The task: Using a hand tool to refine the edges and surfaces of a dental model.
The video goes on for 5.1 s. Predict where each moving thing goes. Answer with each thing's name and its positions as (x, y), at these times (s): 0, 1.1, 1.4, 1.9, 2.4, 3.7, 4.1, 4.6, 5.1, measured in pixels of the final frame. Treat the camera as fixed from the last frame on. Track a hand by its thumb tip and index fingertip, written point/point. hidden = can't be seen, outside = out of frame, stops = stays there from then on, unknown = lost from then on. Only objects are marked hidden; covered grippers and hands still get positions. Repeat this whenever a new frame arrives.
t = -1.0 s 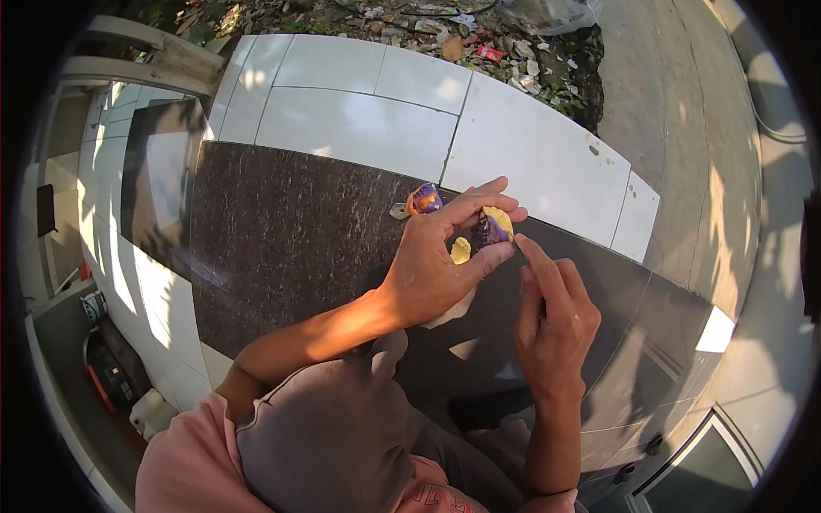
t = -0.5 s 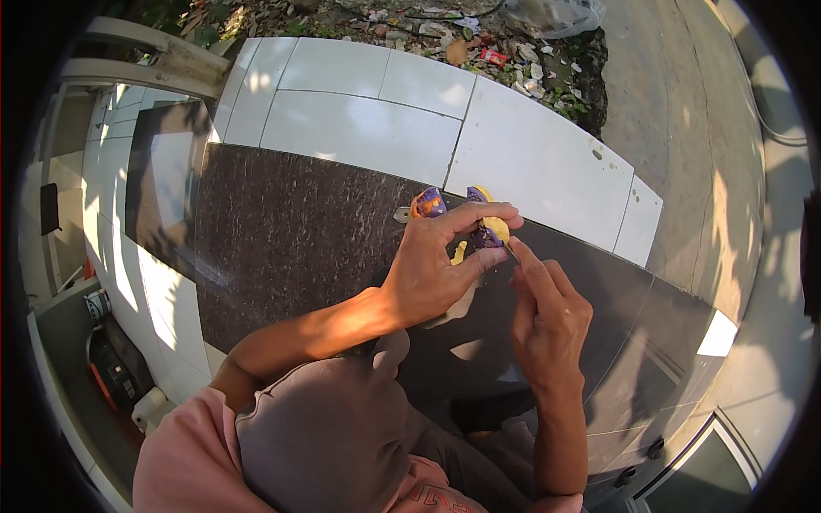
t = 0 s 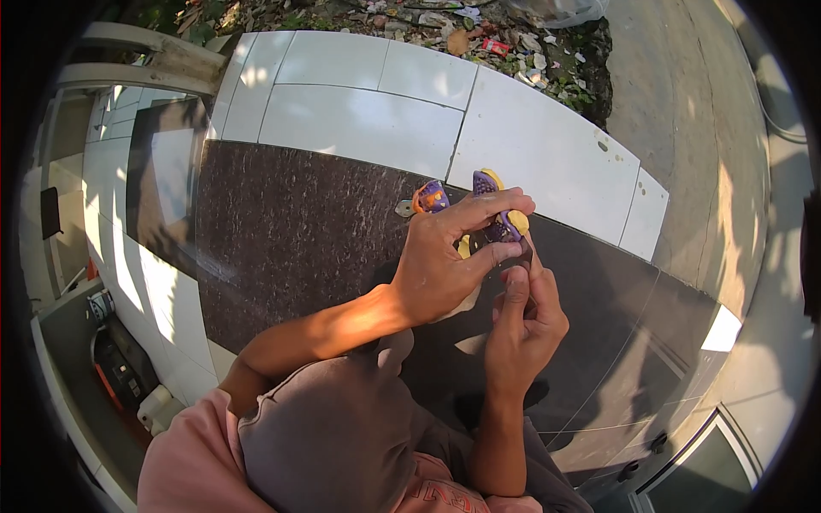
purple and yellow dental model: (505, 221) (477, 214) (474, 210) (473, 214) (480, 220) (491, 213) (494, 215) (489, 200) (492, 213)
thin metal carving knife: (529, 242) (492, 243) (490, 239) (493, 243) (497, 247) (512, 237) (513, 241) (497, 260) (507, 246)
left hand: (508, 247)/(521, 200) (470, 215)/(484, 176) (470, 223)/(478, 173) (464, 216)/(471, 183) (472, 223)/(479, 184) (502, 240)/(507, 181) (506, 245)/(505, 185) (499, 221)/(492, 174) (456, 178)/(499, 176)
right hand: (516, 271)/(527, 239) (507, 280)/(501, 242) (509, 279)/(498, 235) (501, 264)/(506, 226) (521, 273)/(509, 238) (523, 278)/(523, 239) (505, 286)/(512, 245) (507, 281)/(515, 242) (522, 282)/(521, 254)

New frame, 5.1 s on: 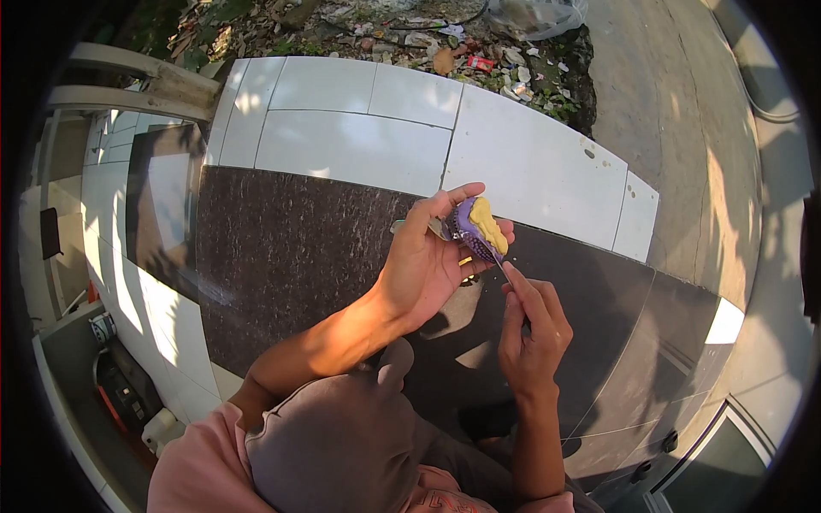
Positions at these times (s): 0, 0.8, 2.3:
left hand: (444, 196)/(485, 191) (454, 212)/(476, 197) (431, 221)/(472, 184)
right hand: (514, 291)/(511, 264) (511, 291)/(508, 257) (481, 283)/(492, 252)

